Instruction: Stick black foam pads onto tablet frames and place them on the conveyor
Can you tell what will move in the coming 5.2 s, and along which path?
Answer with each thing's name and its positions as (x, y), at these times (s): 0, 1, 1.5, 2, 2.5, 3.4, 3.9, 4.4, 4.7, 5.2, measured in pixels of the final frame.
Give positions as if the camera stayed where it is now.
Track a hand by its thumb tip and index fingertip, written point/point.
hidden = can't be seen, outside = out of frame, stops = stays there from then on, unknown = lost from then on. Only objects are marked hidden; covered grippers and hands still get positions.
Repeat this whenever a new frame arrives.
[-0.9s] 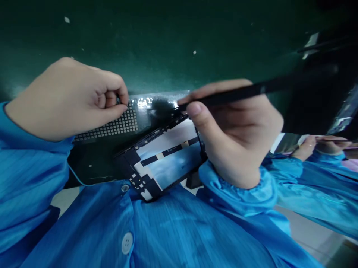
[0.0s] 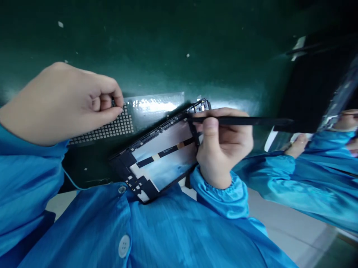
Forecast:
black tweezers: (241, 121) (157, 83) (273, 130) (250, 166) hidden hidden hidden hidden (150, 91) (158, 93)
black tablet frame: (163, 153) (163, 153) (170, 150) (174, 148) (178, 150) hidden hidden hidden hidden hidden
black tablet frame: hidden hidden hidden hidden hidden outside outside (163, 159) (150, 162) (150, 162)
left hand: (123, 109)/(113, 109) (118, 108)/(115, 112) (151, 140)/(125, 130) (162, 166)/(139, 133) (171, 168)/(156, 125) (97, 106)/(101, 81) outside (169, 153)/(160, 135) (115, 117)/(112, 120) (119, 115)/(112, 115)
right hand: (208, 118)/(213, 113) (121, 117)/(132, 104) (238, 133)/(237, 132) (220, 159)/(227, 158) (213, 179)/(209, 178) unknown

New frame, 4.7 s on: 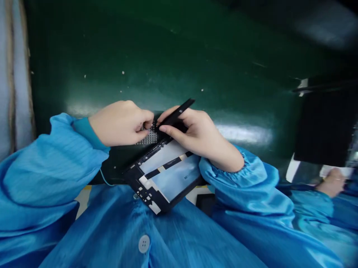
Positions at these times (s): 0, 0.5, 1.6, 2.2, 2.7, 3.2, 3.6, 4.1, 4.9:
black tweezers: (176, 114) (182, 116) (172, 166) (181, 122) (182, 159) (200, 137) (181, 124) (216, 139) (183, 124)
right hand: (159, 126)/(156, 122) (160, 128)/(160, 125) (152, 165)/(150, 153) (159, 134)/(159, 129) (159, 161)/(160, 155) (169, 144)/(168, 136) (160, 136)/(160, 132) (193, 137)/(197, 134) (160, 137)/(159, 134)

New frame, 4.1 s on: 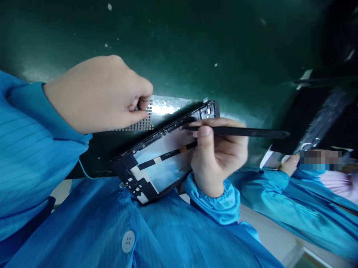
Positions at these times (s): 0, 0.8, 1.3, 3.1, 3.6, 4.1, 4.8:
black tweezers: (235, 132) (193, 109) (256, 115) (267, 169) (246, 179) (264, 196) (181, 171)
left hand: (141, 108)/(135, 110) (143, 106)/(133, 108) (161, 110)/(133, 110) unknown
right hand: (202, 127)/(208, 123) (160, 124)/(158, 120) (220, 112)/(221, 109) (242, 162)/(245, 159) (218, 170)/(224, 169) (203, 180)/(226, 176) (151, 161)/(148, 154)

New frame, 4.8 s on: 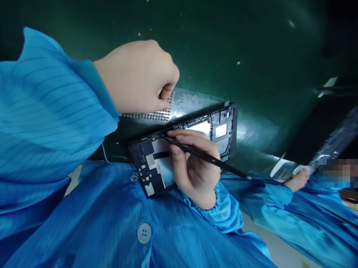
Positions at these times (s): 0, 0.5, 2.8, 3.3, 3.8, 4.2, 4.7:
black tweezers: (206, 157) (207, 158) hidden outside hidden (225, 57) (250, 125)
black tablet frame: hidden hidden hidden outside (191, 149) stops
left hand: (163, 99)/(155, 99) (160, 100)/(153, 96) (198, 117)/(191, 107) outside (184, 120)/(185, 90) (162, 93)/(156, 98) (168, 89)/(157, 96)

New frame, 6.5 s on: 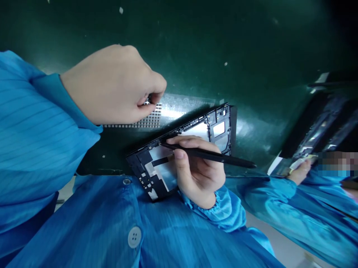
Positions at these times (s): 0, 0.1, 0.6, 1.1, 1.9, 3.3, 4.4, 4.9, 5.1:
black tweezers: (208, 155) (206, 155) (207, 76) (240, 68) (280, 113) (266, 128) (298, 158) (262, 177) (263, 178)
left hand: (145, 97)/(141, 103) (145, 98)/(141, 103) (149, 98)/(145, 103) (156, 97)/(146, 104) (159, 99)/(141, 101) (157, 100)/(141, 98) unknown
right hand: (173, 150)/(178, 142) (170, 152)/(176, 145) (173, 100)/(175, 93) (194, 95)/(196, 90) (211, 118)/(212, 109) (218, 125)/(223, 118) (261, 149)/(263, 148) (236, 168)/(241, 167) (232, 167)/(239, 166)

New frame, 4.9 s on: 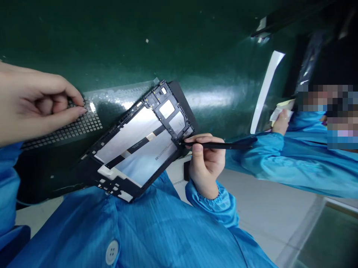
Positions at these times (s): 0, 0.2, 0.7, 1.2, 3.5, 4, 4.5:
black tweezers: (215, 146) (216, 146) (136, 147) (125, 153) hidden outside hidden
right hand: (194, 144)/(197, 142) (191, 145)/(194, 142) (113, 160)/(98, 152) (111, 155)/(90, 150) unknown

